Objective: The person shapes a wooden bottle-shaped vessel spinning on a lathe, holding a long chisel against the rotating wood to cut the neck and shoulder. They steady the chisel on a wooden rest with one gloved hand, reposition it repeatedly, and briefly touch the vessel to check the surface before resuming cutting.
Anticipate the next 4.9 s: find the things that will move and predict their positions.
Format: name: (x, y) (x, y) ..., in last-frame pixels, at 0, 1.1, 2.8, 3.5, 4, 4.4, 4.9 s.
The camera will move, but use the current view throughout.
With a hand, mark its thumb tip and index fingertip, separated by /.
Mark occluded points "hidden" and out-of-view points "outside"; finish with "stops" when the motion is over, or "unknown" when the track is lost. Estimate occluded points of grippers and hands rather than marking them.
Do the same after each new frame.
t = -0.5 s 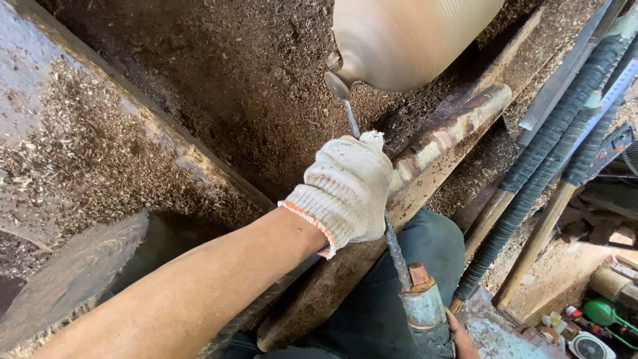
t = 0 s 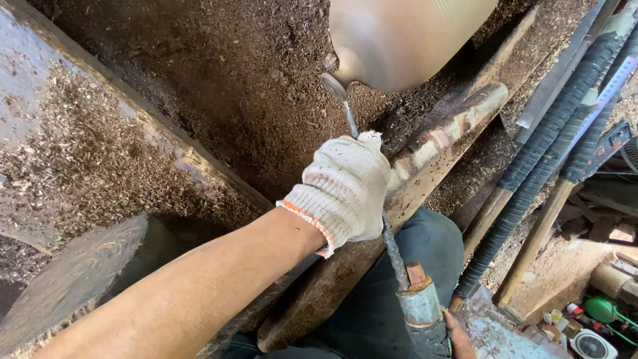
long metal chisel with wrapped handle: (400, 269) (404, 269) (397, 261) (374, 243) (365, 236) (359, 214) (356, 229)
long wooden tool rest bar with holes: (402, 170) (402, 170) (402, 170) (402, 170) (402, 170) (402, 170) (329, 207)
left hand: (369, 211)/(359, 160) (366, 206)/(361, 164) (367, 202)/(367, 175) (291, 70)/(301, 63) (312, 73)/(296, 59) (361, 132)/(328, 79) (313, 232)/(305, 203)
right hand: (439, 322)/(437, 303) (450, 314)/(441, 306) (438, 301)/(427, 293) unknown

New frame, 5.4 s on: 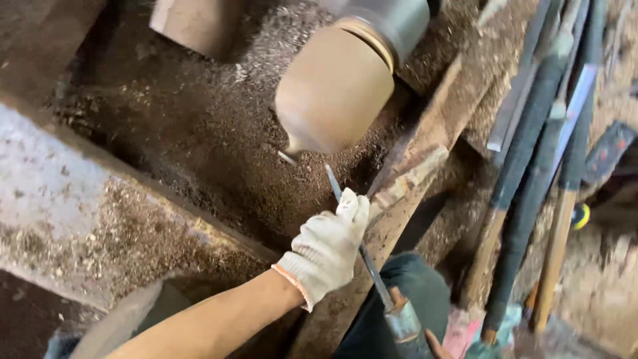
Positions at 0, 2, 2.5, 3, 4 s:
left hand: (345, 245)/(361, 193) (348, 260)/(337, 232) (348, 262)/(337, 239) (345, 262)/(336, 244) (336, 261)/(328, 245)

